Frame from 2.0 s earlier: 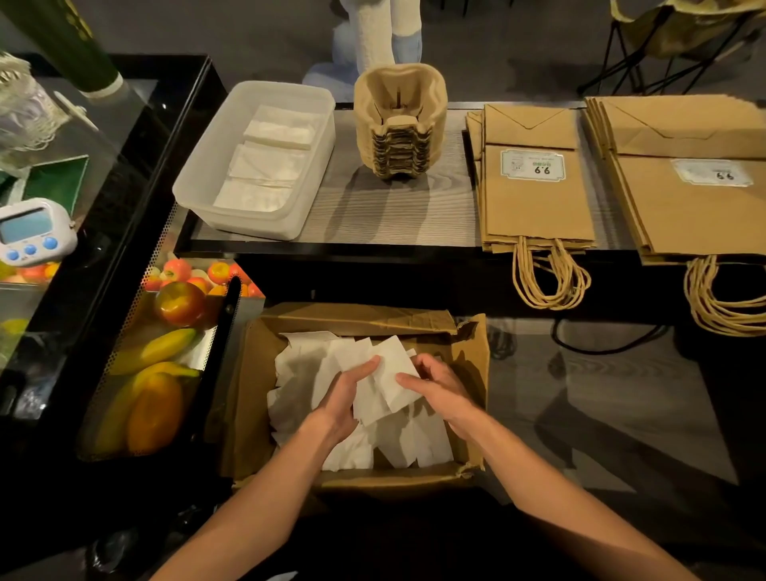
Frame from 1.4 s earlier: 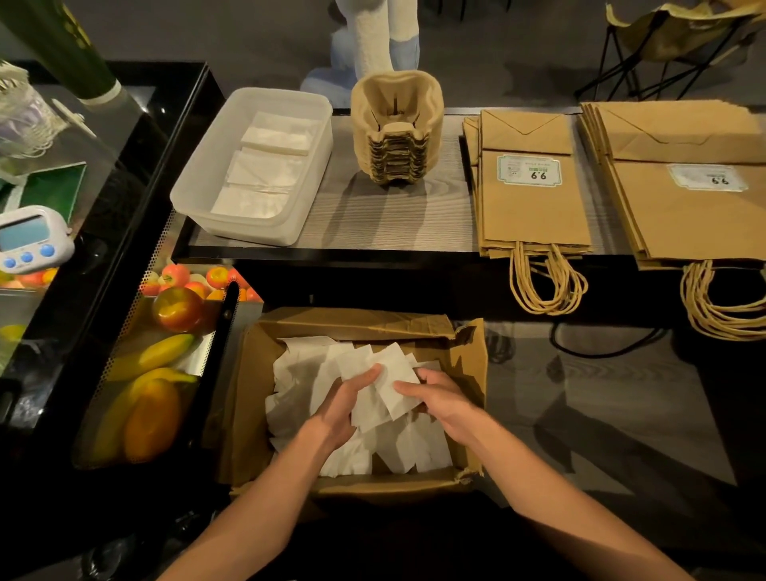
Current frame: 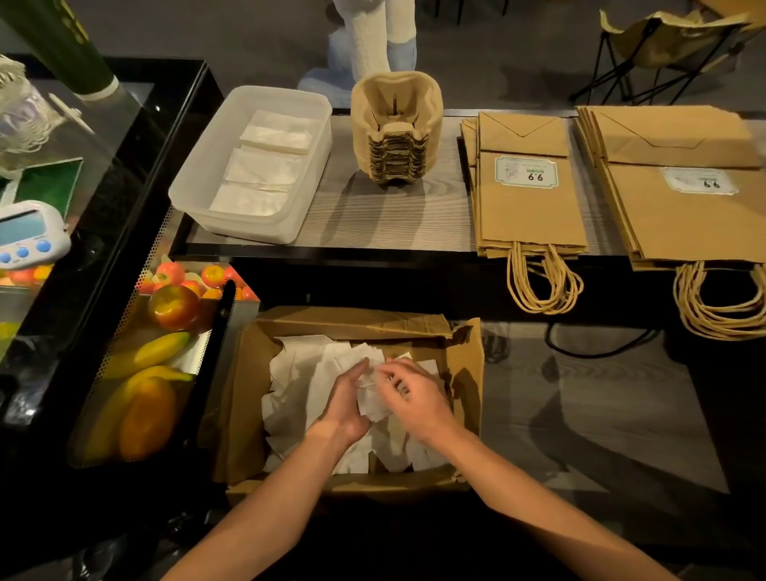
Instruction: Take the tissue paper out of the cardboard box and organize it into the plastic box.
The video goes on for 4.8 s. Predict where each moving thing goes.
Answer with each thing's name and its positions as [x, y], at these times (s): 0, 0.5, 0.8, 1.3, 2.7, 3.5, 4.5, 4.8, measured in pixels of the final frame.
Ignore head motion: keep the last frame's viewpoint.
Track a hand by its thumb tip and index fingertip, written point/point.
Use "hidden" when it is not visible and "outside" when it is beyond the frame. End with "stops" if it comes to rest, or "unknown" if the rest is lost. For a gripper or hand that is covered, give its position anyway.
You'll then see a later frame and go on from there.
stack of white tissues: [370, 389] [362, 397] [362, 401] [374, 397] [378, 221] [391, 204] stops
left hand: [373, 359]/[396, 370] [373, 387]/[383, 382] [369, 388]/[383, 387] [353, 354]/[388, 368] [372, 239]/[358, 201] [378, 220]/[361, 167] [386, 223]/[365, 179] [387, 214]/[378, 180]
right hand: [376, 378]/[369, 369] [429, 424]/[418, 402] [410, 427]/[407, 424] [378, 374]/[367, 362] [400, 235]/[398, 208] [400, 224]/[418, 164] [408, 220]/[413, 166] [403, 212]/[409, 165]

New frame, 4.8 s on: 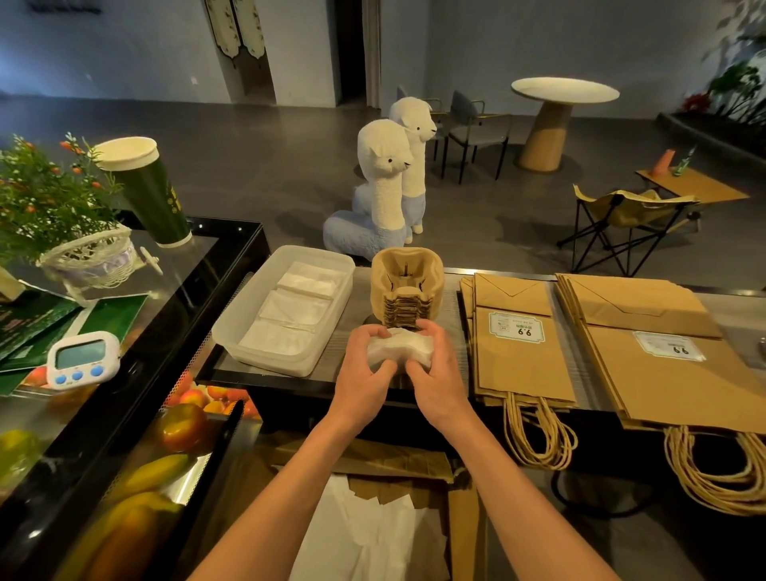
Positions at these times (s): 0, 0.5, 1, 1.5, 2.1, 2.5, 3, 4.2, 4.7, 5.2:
stack of white tissues: [400, 350] [402, 351] [402, 350] [403, 349] [405, 352] [399, 356] [400, 351] [362, 378] [369, 441] [368, 459]
left hand: [394, 358]/[389, 331] [404, 360]/[385, 323] [396, 356]/[383, 321] [398, 353]/[386, 325] [394, 358]/[385, 320] [377, 345]/[373, 324] [390, 357]/[381, 331] [378, 355]/[387, 347] [381, 447]/[409, 428] [380, 465]/[408, 450]
right hand: [409, 357]/[415, 318] [412, 364]/[420, 329] [410, 358]/[416, 329] [413, 357]/[425, 326] [418, 361]/[430, 323] [400, 392]/[408, 330] [406, 359]/[416, 332] [369, 415]/[379, 366] [385, 379]/[377, 367] [381, 415]/[376, 416]

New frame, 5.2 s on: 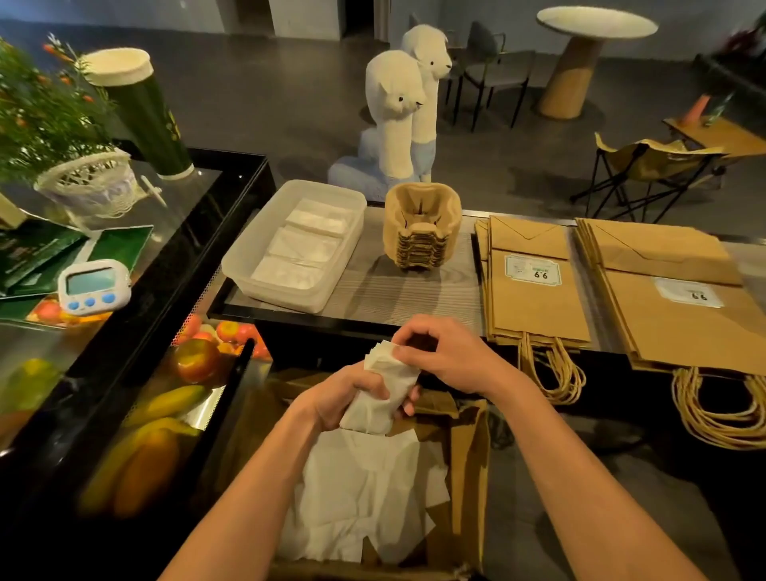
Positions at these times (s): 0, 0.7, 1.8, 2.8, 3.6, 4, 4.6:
stack of white tissues: [381, 389] [380, 378] [388, 393] [393, 371] [389, 383] [396, 304] [415, 293]
left hand: [392, 394]/[420, 382] [387, 360]/[407, 352] [410, 394]/[430, 388] [377, 319]/[427, 335] [410, 339]/[427, 341] [390, 266]/[406, 249] [407, 307]/[400, 263]
right hand: [393, 349]/[389, 350] [399, 322]/[394, 322] [393, 342]/[387, 349] [392, 322]/[387, 325] [394, 338]/[374, 324] [398, 310]/[412, 295] [421, 310]/[434, 269]

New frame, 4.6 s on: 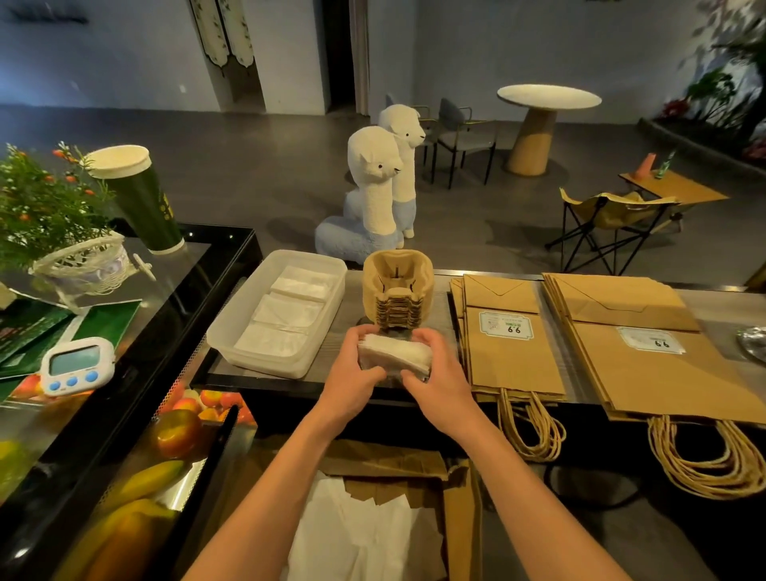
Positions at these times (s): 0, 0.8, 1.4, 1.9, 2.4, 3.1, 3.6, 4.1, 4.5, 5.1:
stack of white tissues: [395, 355] [386, 340] [297, 293] [294, 282] [292, 289] [295, 303] [296, 305] [294, 304] [293, 304] [289, 311]
left hand: [387, 368]/[380, 326] [368, 340]/[357, 313] [273, 293]/[258, 269] [278, 287]/[266, 260] [281, 294]/[271, 269] [281, 290]/[287, 285] [280, 301]/[284, 293] [283, 299]/[289, 294] [283, 309]/[283, 301] [275, 309]/[279, 290]
right hand: [401, 371]/[412, 330] [398, 347]/[411, 317] [310, 297]/[327, 271] [295, 289]/[312, 251] [288, 292]/[301, 270] [290, 299]/[301, 299] [289, 306]/[304, 306] [287, 306]/[294, 303] [292, 313]/[295, 300] [288, 305]/[287, 295]

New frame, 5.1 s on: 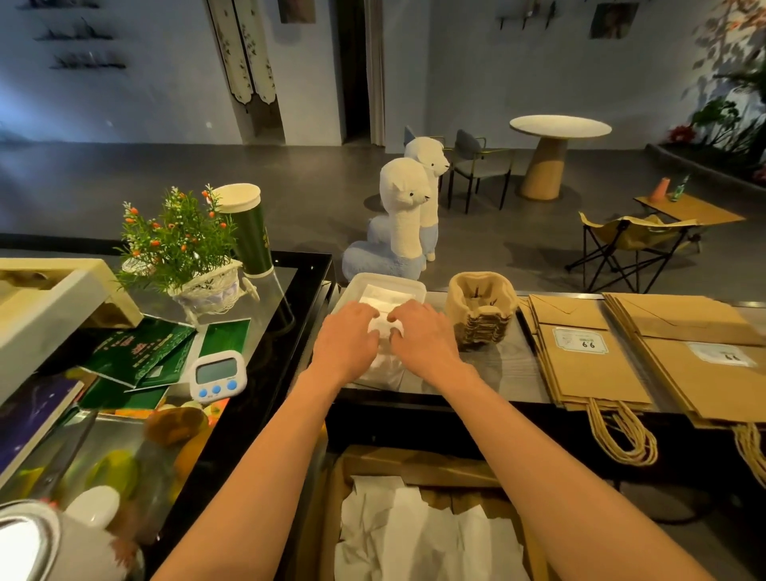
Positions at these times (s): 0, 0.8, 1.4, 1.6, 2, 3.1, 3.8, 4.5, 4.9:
bunch of white tissues: hidden hidden outside outside outside [445, 572] [435, 569] [440, 557] [433, 568]
left hand: [377, 325]/[377, 308] [427, 454]/[429, 444] [417, 558]/[417, 550] [423, 567]/[421, 556] [426, 580]/[425, 574] [450, 555]/[448, 539] [429, 549]/[427, 547] [427, 565]/[417, 535] [425, 535]/[435, 531]
right hand: [392, 321]/[387, 312] [446, 437]/[439, 427] [470, 566]/[481, 550] outside/[497, 566] outside/[486, 575] [441, 550]/[443, 520] [458, 537]/[457, 521] [453, 529]/[445, 516] [434, 536]/[429, 515]

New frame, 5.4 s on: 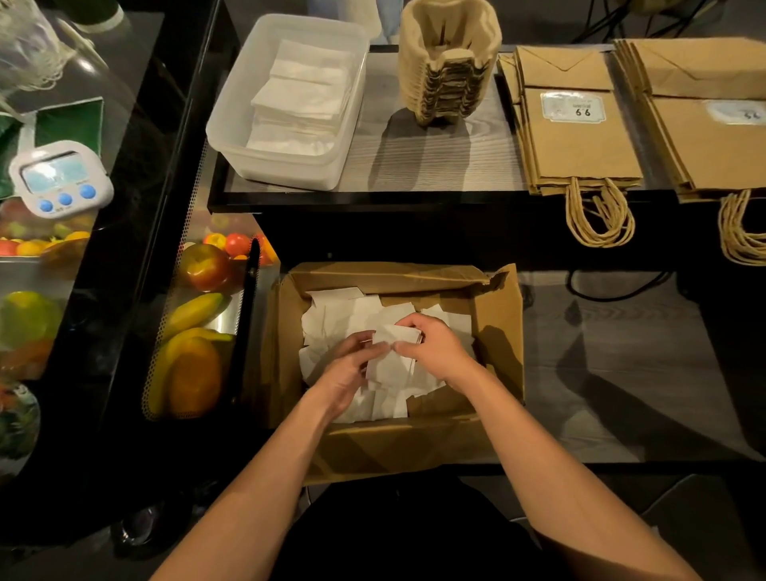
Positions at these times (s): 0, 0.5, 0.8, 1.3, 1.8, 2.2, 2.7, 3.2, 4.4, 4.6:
bunch of white tissues: [391, 357] [399, 355] [408, 355] [410, 352] [407, 345] [405, 356] [404, 353] [417, 345] [409, 339] [405, 341]
left hand: [393, 344]/[384, 335] [382, 307]/[421, 328] [387, 311]/[419, 327] [389, 292]/[400, 320] [412, 322]/[426, 325] [407, 334]/[418, 333] [406, 315]/[413, 320] [419, 333]/[414, 333] [409, 316]/[390, 325] [401, 311]/[388, 324]
right hand: [392, 341]/[392, 327] [403, 326]/[400, 312] [419, 315]/[413, 305] [409, 335]/[401, 312] [433, 307]/[430, 292] [441, 347]/[436, 336] [444, 311]/[443, 295] [440, 319]/[441, 307] [434, 316]/[437, 310] [449, 309]/[448, 311]

